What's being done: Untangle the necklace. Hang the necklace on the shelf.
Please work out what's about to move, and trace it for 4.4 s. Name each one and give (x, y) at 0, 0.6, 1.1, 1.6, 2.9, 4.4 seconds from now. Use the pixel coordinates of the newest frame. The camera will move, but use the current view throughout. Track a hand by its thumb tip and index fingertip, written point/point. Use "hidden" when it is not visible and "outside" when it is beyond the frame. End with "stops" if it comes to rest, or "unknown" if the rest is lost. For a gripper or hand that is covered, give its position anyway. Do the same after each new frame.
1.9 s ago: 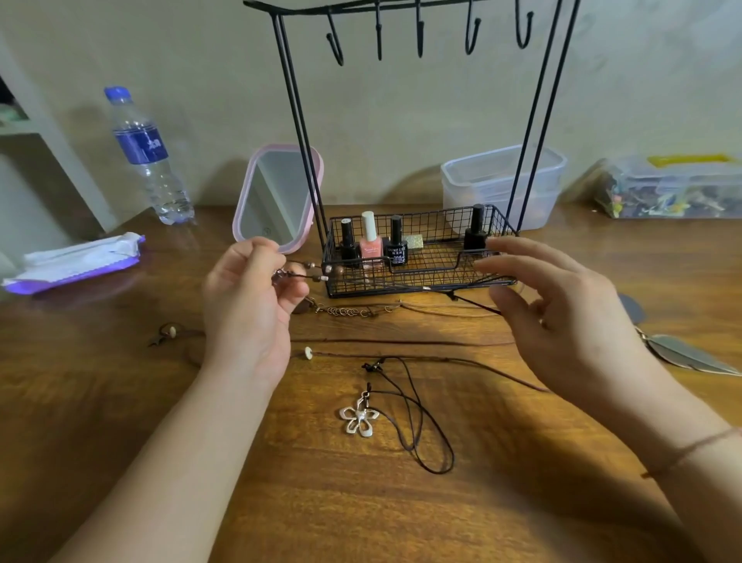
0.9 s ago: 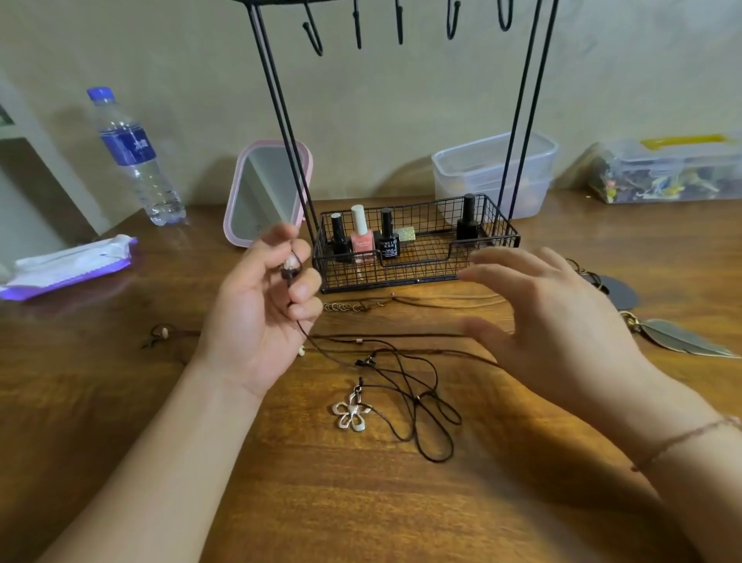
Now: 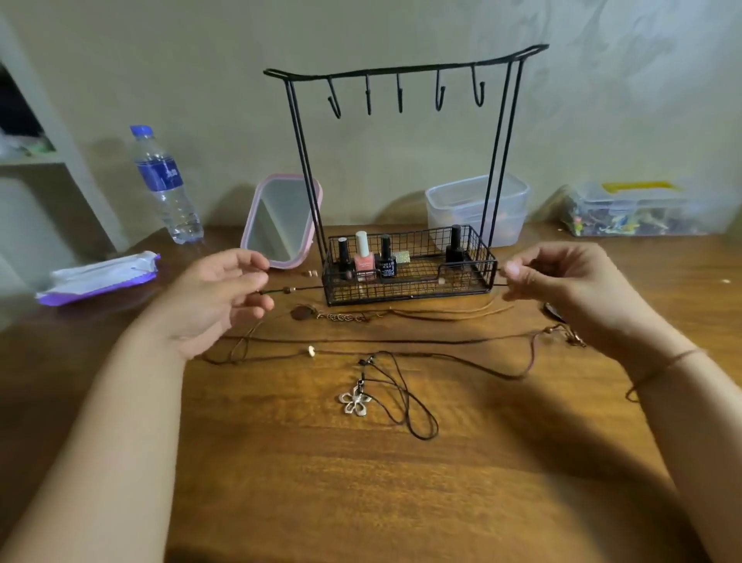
black cord necklace with flower pendant: (383, 395) (383, 395) (383, 395) (396, 387) (361, 381) (457, 442)
black cord necklace with beads: (383, 284) (419, 365) (424, 378) hidden (419, 368) (419, 368)
left hand: (264, 280)/(270, 270) (292, 367)/(300, 360) (323, 353)/(319, 351) (370, 411)/(367, 396) (393, 318)/(404, 333) (454, 437)/(454, 383)
right hand: (506, 270)/(505, 279) (568, 371)/(555, 370) (531, 412)/(501, 377) (454, 382)/(448, 396) (378, 315)/(378, 324) (529, 435)/(531, 444)

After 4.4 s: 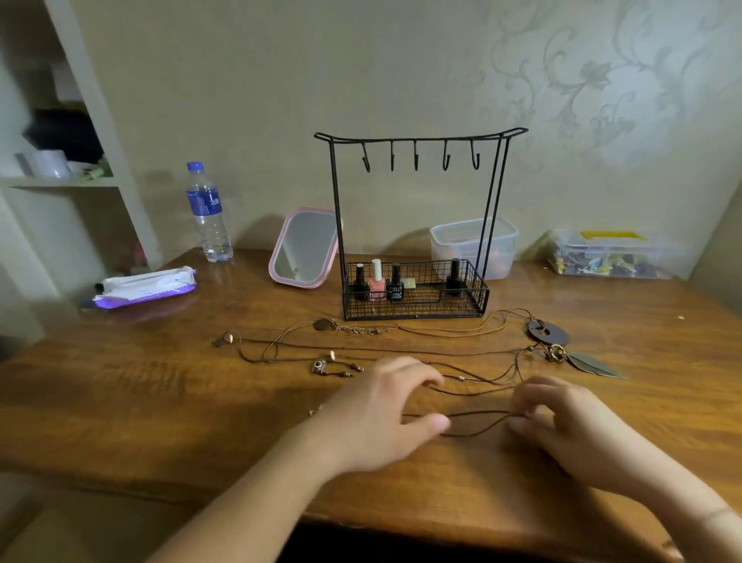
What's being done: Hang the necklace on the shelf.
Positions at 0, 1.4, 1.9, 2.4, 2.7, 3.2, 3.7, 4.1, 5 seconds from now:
black cord necklace with flower pendant: (452, 418) (365, 230) (385, 234) (387, 208) (376, 218) (368, 222) stops
black cord necklace with beads: (452, 378) (452, 378) (452, 378) (452, 378) (452, 378) (452, 378) (382, 363) (397, 323) (391, 210)
left hand: (450, 413)/(451, 376) (373, 293)/(385, 316) (396, 303)/(397, 328) (375, 260)/(379, 274) (373, 277)/(378, 268) (338, 296)/(350, 286) (381, 379)/(381, 362) (392, 326)/(393, 337) (368, 277)/(382, 297)
right hand: (508, 421)/(509, 425) (384, 123)/(379, 123) (379, 208)/(375, 228) (378, 206)/(374, 222) (368, 251)/(374, 261) (394, 274)/(389, 258) (393, 377)/(385, 369) (405, 330)/(404, 332) (397, 129)/(396, 146)

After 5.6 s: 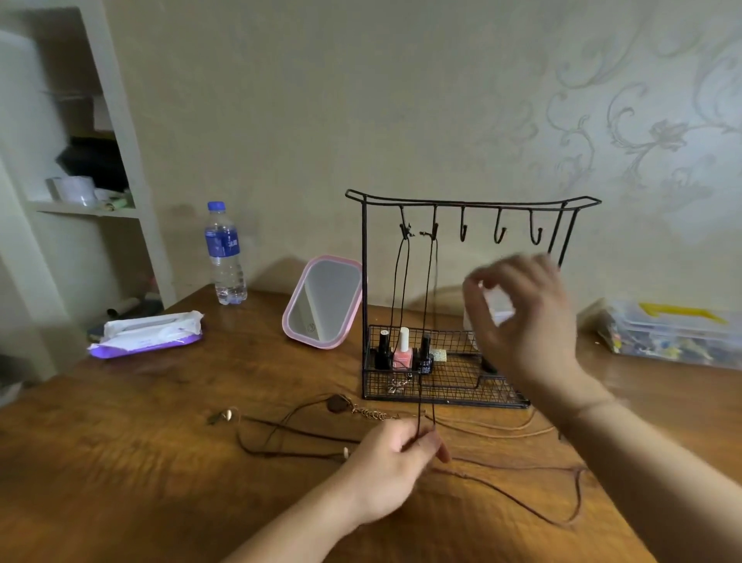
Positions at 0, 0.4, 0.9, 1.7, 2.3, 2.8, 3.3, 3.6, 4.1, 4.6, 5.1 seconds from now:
black cord necklace with beads: (429, 331) (448, 344) (432, 290) stops
brown cord necklace with metal leaf pendant: (464, 468) (464, 468) (464, 468) (464, 468) (480, 485) (567, 377) (487, 218) (486, 224) (496, 283) (495, 328) (470, 281)
left hand: (441, 428)/(450, 460) (466, 445)/(468, 479) (413, 370)/(419, 358) (363, 432)/(372, 425) (441, 455)/(431, 473) (450, 340)/(457, 349) (441, 210)/(434, 223) (451, 219)/(438, 247) (472, 280)/(469, 298) (479, 267)/(493, 289) (467, 243)/(479, 263)
right hand: (465, 280)/(463, 288) (444, 336)/(436, 382) (434, 283)/(426, 314) (439, 395)/(436, 391) (450, 429)/(455, 443) (540, 356)/(533, 389) (494, 214)/(480, 238) (479, 227)/(478, 259) (475, 299)/(473, 332) (448, 347)/(445, 373) (439, 297)/(433, 306)

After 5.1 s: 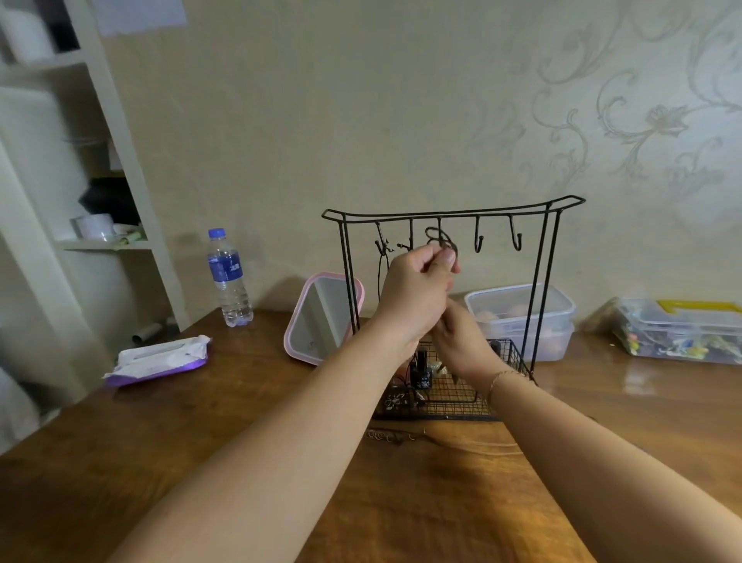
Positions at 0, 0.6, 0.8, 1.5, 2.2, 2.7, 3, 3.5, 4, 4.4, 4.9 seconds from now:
brown cord necklace with metal leaf pendant: (441, 296) (453, 287) (442, 295) (441, 329) (463, 300) stops
tan cord necklace with dark disc pendant: (464, 446) (464, 446) (464, 446) (464, 446) (466, 480) (551, 483) (574, 306) (537, 227) (556, 247) (563, 225) (542, 302)
left hand: (444, 254)/(456, 275) (452, 288)/(466, 305) (443, 296)/(457, 311) (424, 351)/(428, 320) (447, 444)/(455, 416) (506, 404)/(509, 434) (503, 279)/(502, 291) (479, 219)/(468, 239) (467, 237)/(464, 249) (470, 242)/(465, 249) (479, 264)/(469, 272)
right hand: (428, 310)/(422, 320) (426, 351)/(424, 361) (427, 368)/(427, 357) (452, 386)/(458, 397) (474, 446)/(476, 434) (518, 414)/(512, 440) (545, 288)/(533, 314) (538, 226)/(521, 243) (581, 281)/(573, 307) (584, 204)/(562, 221) (495, 345)/(497, 371)

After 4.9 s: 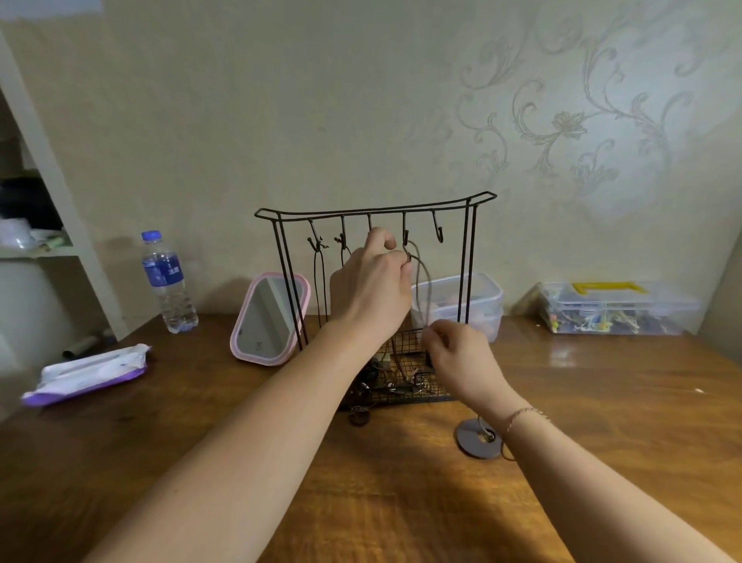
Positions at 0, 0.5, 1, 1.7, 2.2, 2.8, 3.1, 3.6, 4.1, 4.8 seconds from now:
tan cord necklace with dark disc pendant: (422, 284) (445, 215) (466, 236) (447, 294) (438, 273) (436, 287) (438, 285) (431, 299) (438, 307) (438, 307)
black wire jewelry rack with hooks and basket: (398, 371) (398, 371) (398, 371) (398, 371) (398, 371) (398, 371) (398, 371) (398, 371) (398, 371) (375, 370)
left hand: (406, 257)/(400, 265) (404, 214)/(398, 238) (418, 229)/(412, 241) (451, 297)/(466, 321) (428, 246)/(443, 266) (431, 293)/(444, 314) (433, 295)/(446, 320) (426, 336)/(422, 312) (326, 410)/(267, 363) (320, 382)/(299, 365)
right hand: (427, 331)/(428, 355) (508, 193)/(491, 216) (519, 221)/(511, 235) (405, 386)/(393, 385) (431, 290)/(424, 292) (428, 370)/(427, 372) (458, 282)/(450, 276) (428, 312)/(428, 328) (472, 384)/(495, 350) (465, 392)/(467, 386)

